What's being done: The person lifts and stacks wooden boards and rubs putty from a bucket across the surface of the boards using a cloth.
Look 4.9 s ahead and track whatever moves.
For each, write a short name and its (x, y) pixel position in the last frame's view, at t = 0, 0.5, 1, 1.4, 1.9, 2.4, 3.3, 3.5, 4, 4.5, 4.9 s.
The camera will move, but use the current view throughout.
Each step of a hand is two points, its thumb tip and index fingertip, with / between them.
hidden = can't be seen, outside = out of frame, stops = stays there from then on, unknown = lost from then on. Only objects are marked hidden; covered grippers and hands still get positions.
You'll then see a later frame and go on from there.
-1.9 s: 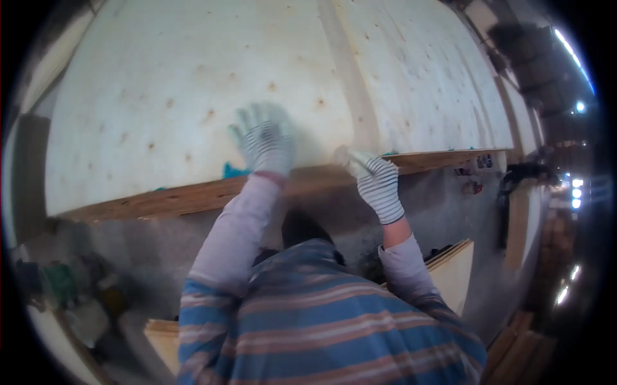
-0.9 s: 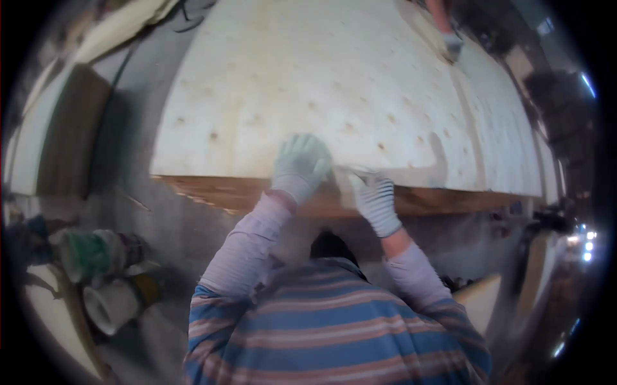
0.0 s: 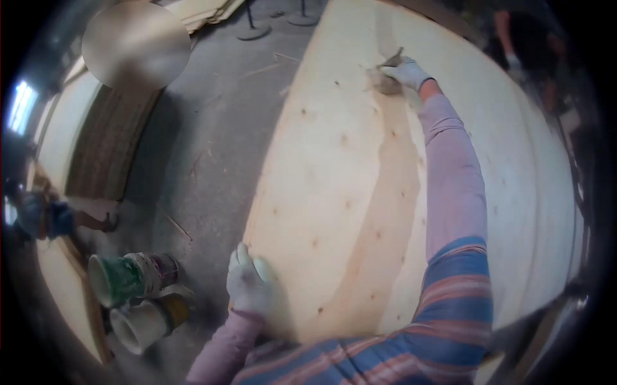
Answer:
putty scraper with a lump of putty: (386, 75) (310, 354) outside outside outside outside outside outside outside outside outside
left hand: (259, 259)/(243, 245) (258, 274)/(243, 247) outside outside outside outside outside outside outside stops
right hand: (381, 69)/(387, 65) (309, 360)/(308, 351) outside outside outside outside outside outside outside outside outside

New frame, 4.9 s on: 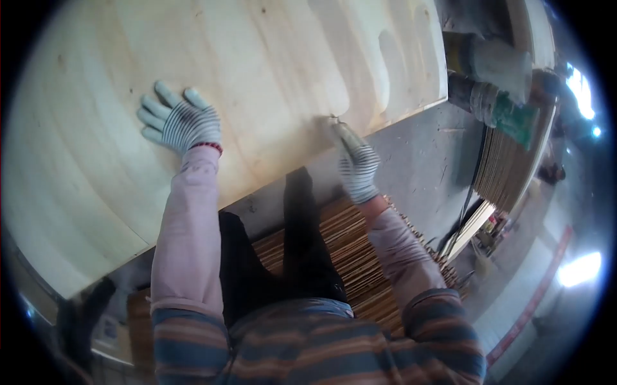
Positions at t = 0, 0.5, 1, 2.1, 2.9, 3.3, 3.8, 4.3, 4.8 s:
putty scraper with a lump of putty: (337, 130) (272, 122) (152, 237) (67, 201) (50, 165) (133, 261) (86, 212) (110, 269) (108, 248)
left hand: (191, 88)/(161, 84) (109, 192)/(91, 191) (122, 206)/(105, 194) (54, 213)/(46, 214) (67, 237)/(57, 237) (71, 234)/(61, 235) (76, 262)/(68, 260) (78, 264)/(69, 265) (68, 271)/(61, 268)
right hand: (339, 146)/(336, 128) (283, 116)/(287, 101) (163, 250)/(151, 237) (73, 205)/(65, 205) (48, 167)/(49, 159) (140, 267)/(131, 264) (78, 206)/(76, 197) (118, 274)/(107, 270) (106, 250)/(105, 241)

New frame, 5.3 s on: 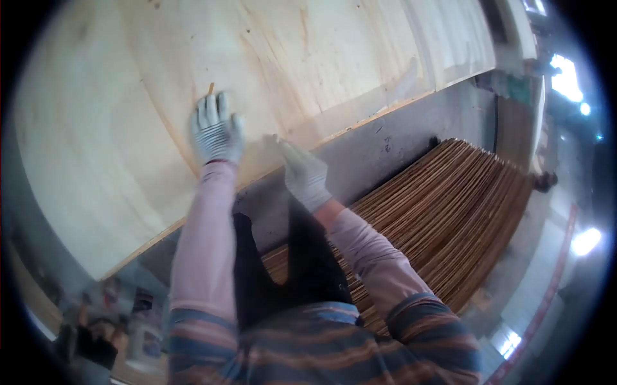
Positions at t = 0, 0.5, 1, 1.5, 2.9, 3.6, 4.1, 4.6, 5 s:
putty scraper with a lump of putty: (280, 144) (292, 121) (144, 162) (100, 10) (104, 26) (163, 216) (151, 262) (185, 201) (94, 239)
left hand: (241, 117)/(217, 96) (131, 165)/(113, 162) (84, 145)/(71, 143) (85, 140)/(71, 143) (67, 139)/(56, 146) (88, 234)/(76, 232) (84, 245)/(69, 237) (72, 249)/(75, 248) (71, 253)/(71, 259)
right hand: (283, 162)/(286, 136) (302, 126)/(302, 113) (146, 161)/(146, 145) (98, 10)/(104, 6) (109, 21)/(102, 21) (162, 212)/(163, 199) (154, 264)/(154, 256) (187, 202)/(187, 190) (95, 243)/(95, 235)

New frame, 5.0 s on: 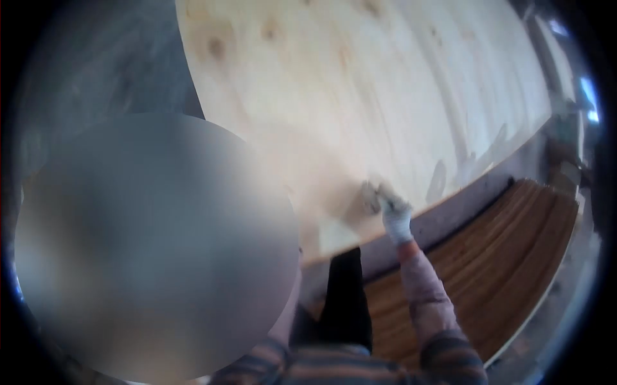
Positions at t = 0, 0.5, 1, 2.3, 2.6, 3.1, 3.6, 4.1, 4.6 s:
putty scraper with a lump of putty: (373, 197) (299, 326) (212, 367) hidden hidden hidden hidden (188, 344) (188, 344)
large pale plywood sheet: (376, 96) (376, 96) (376, 96) (437, 106) (440, 112) (514, 100) (476, 323) (393, 353) (376, 344)
left hand: (271, 219)/(257, 227) (206, 271)/(200, 261) (251, 255)/(240, 243) (196, 60)/(221, 74) (262, 13)/(273, 30) (436, 178)/(420, 156) (323, 315)/(320, 296) (308, 329)/(314, 316) (275, 293)/(287, 278)
right hand: (378, 201)/(377, 192) (314, 349)/(314, 340) outside (323, 366)/(317, 362) (315, 340)/(308, 332) (300, 221)/(290, 209) (286, 271)/(273, 271) (279, 325)/(271, 324) (172, 258)/(174, 251)

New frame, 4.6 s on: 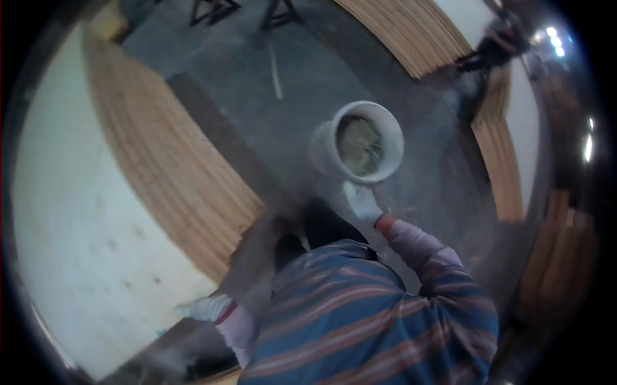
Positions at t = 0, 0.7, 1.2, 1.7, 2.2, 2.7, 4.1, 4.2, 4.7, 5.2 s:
putty scraper with a lump of putty: (366, 154) (371, 125) (361, 129) (346, 134) (55, 295) (34, 212) (79, 325) (88, 340) (50, 219) (64, 310)
left hand: (176, 307)/(179, 296) (127, 285)/(136, 285) (128, 287)/(134, 282) (130, 286)/(135, 268) (155, 351)/(137, 351) (90, 335)/(83, 331) (85, 344)/(80, 340) (85, 345)/(80, 341) (86, 342)/(79, 333) (88, 348)/(84, 345)
right hand: (346, 186)/(346, 190) (370, 138)/(368, 136) (323, 147)/(320, 148) (351, 125)/(342, 125) unknown

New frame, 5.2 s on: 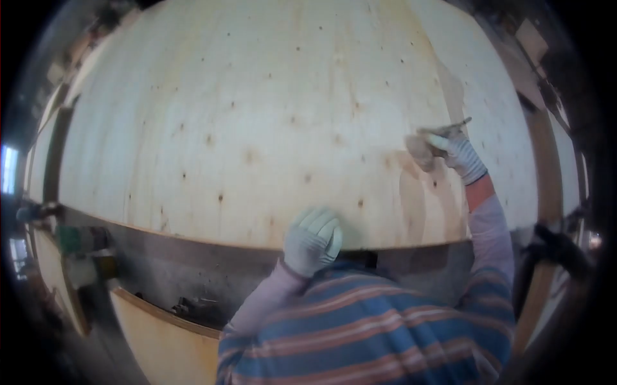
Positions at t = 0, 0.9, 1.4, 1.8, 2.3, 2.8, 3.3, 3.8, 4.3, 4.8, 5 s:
putty scraper with a lump of putty: (426, 146) (166, 124) (192, 74) (199, 37) (145, 142) (112, 205) (97, 219) (86, 201) (86, 97) (67, 159) (55, 202)
left hand: (333, 232)/(335, 219) (118, 200)/(112, 189) (119, 199)/(113, 185) (113, 197)/(108, 181) (104, 200)/(101, 185) (77, 194)/(74, 185) (76, 197)/(73, 187) (66, 197)/(63, 187) (59, 192)/(59, 183) (60, 198)/(60, 188) (58, 201)/(57, 190)
right hand: (433, 131)/(420, 126) (168, 108)/(166, 108) (189, 74)/(196, 70) (198, 30)/(202, 29) (148, 145)/(148, 138) (107, 200)/(114, 194) (95, 217)/(97, 211) (83, 202)/(87, 198) (84, 94)/(87, 93) (66, 160)/(68, 157) (55, 204)/(55, 200)

